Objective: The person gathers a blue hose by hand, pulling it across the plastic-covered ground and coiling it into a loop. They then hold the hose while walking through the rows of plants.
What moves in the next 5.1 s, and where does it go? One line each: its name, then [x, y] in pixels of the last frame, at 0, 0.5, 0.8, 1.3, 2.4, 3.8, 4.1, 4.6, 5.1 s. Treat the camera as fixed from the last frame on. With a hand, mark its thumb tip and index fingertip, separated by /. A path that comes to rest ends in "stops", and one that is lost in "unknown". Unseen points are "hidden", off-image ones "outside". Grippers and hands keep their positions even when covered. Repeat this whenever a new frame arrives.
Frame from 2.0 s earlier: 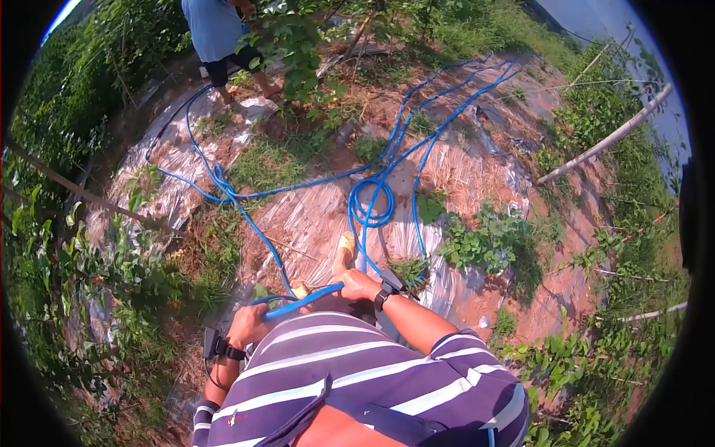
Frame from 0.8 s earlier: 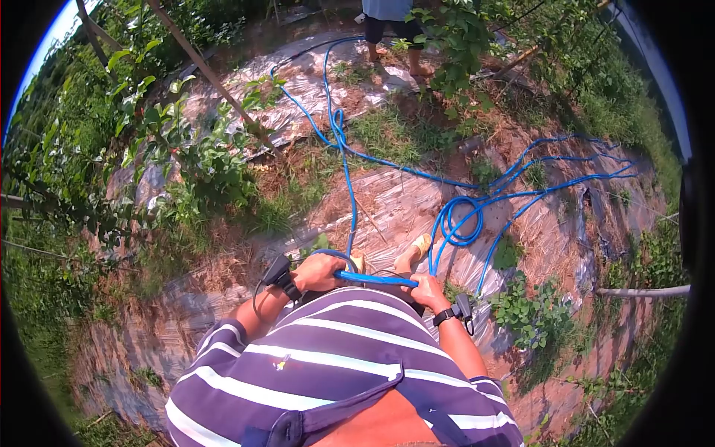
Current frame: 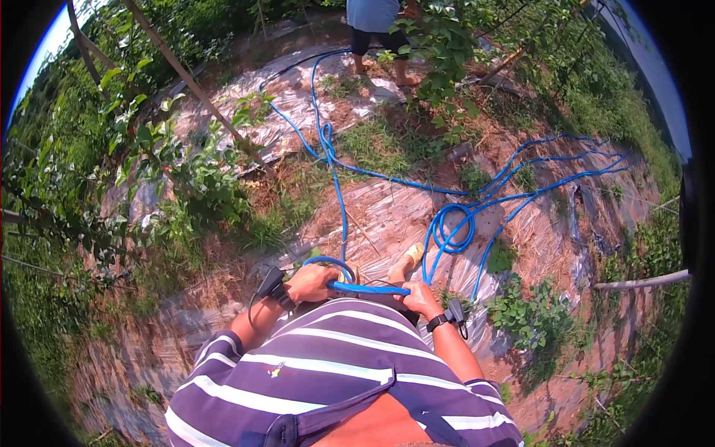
left hand: [335, 290]/[329, 285] [344, 294]/[329, 288] [345, 294]/[329, 286] [350, 296]/[335, 289] [344, 294]/[338, 287] stops

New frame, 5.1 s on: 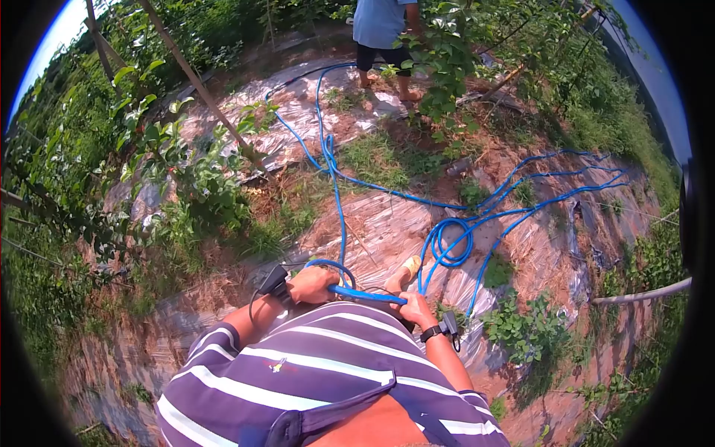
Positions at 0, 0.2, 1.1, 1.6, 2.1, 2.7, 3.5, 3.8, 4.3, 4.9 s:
blue hose: [368, 295] [367, 297] [364, 293] [361, 289] [380, 260] [425, 231] [453, 215] [449, 217] [404, 230] [376, 247]
left hand: [336, 297]/[330, 290] [338, 296]/[330, 290] [333, 295]/[328, 290] [334, 294]/[324, 287] [349, 262]/[340, 259] [398, 234]/[389, 232] [439, 214]/[432, 212] [429, 216]/[421, 216] [369, 227]/[358, 225] [320, 255]/[313, 254]
right hand: [393, 305]/[398, 305] [391, 305]/[397, 305] [390, 303]/[394, 302] [388, 298]/[392, 296] [409, 276]/[411, 275] [455, 246]/[449, 243] [473, 229]/[469, 227] [471, 228]/[466, 225] [443, 246]/[440, 242] [427, 268]/[427, 263]

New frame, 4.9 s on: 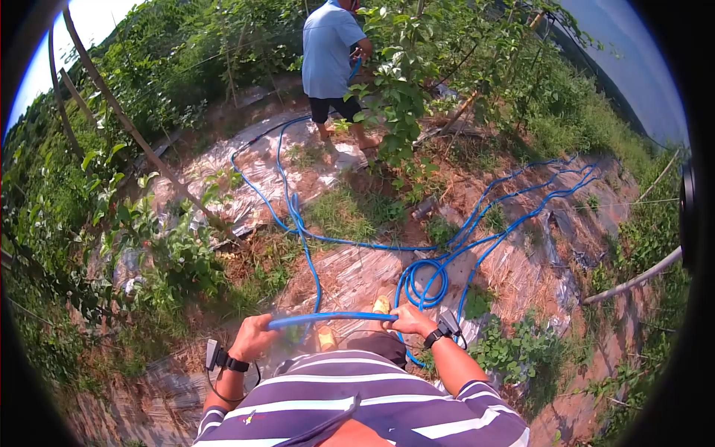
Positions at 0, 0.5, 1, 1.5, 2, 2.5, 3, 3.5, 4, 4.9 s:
blue hose: [333, 315] [344, 321] [333, 327] [325, 334] [329, 337] [328, 334] [320, 334] stops
left hand: [281, 330]/[275, 329] [290, 339]/[284, 342] [285, 347]/[280, 344] [280, 356]/[276, 354] [284, 359]/[284, 355] [285, 356]/[280, 353] [278, 356]/[272, 353] stops
right hand: [387, 326]/[388, 321] [397, 333]/[399, 331] [383, 339]/[386, 337] [377, 345]/[382, 344] [379, 347]/[385, 346] [378, 347]/[382, 347] [371, 345]/[376, 345] stops

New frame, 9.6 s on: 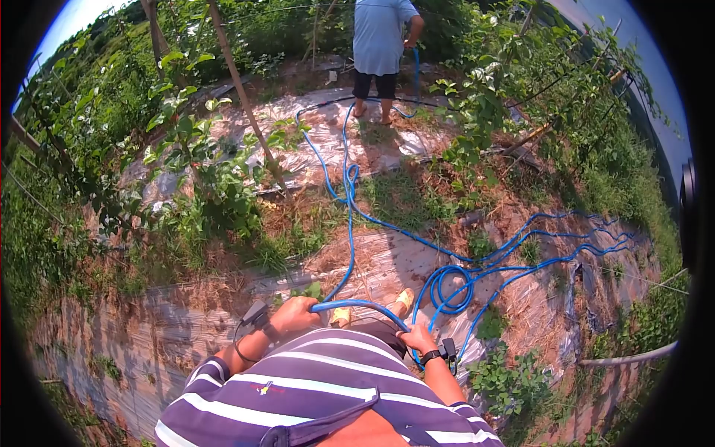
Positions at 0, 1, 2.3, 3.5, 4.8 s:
blue hose: [363, 303] [364, 305] [365, 308] [415, 288] [391, 279]
left hand: [319, 316]/[314, 314] [321, 317]/[314, 314] [322, 320]/[318, 316] [372, 301]/[365, 297] [348, 306]/[344, 305]
right hand: [397, 334]/[403, 335] [398, 335]/[403, 336] [398, 338]/[403, 340] [454, 314]/[457, 318] [439, 301]/[443, 303]

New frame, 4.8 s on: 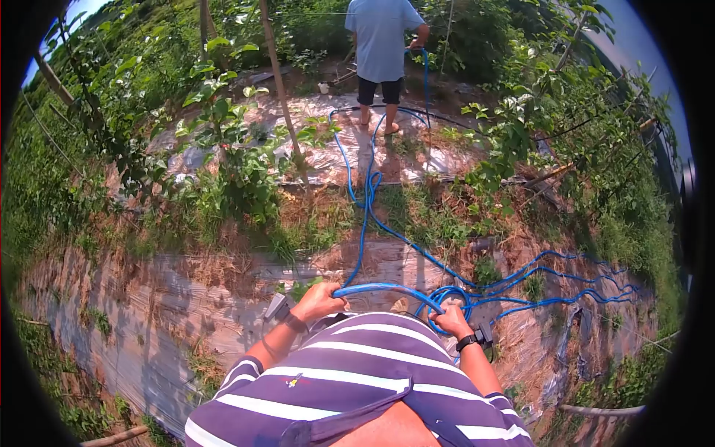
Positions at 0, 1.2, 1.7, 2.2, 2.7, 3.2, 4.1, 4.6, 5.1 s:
blue hose: [390, 286] [366, 300] stops
left hand: [345, 303]/[341, 301] [322, 301]/[320, 298] [323, 306]/[320, 302] [323, 309]/[322, 305] [325, 308]/[322, 303] [322, 309]/[319, 304] stops
right hand: [432, 316]/[436, 319] [394, 338]/[398, 341] [396, 340]/[400, 344] [394, 342]/[398, 347] [393, 342]/[398, 347] [392, 342]/[396, 345] stops

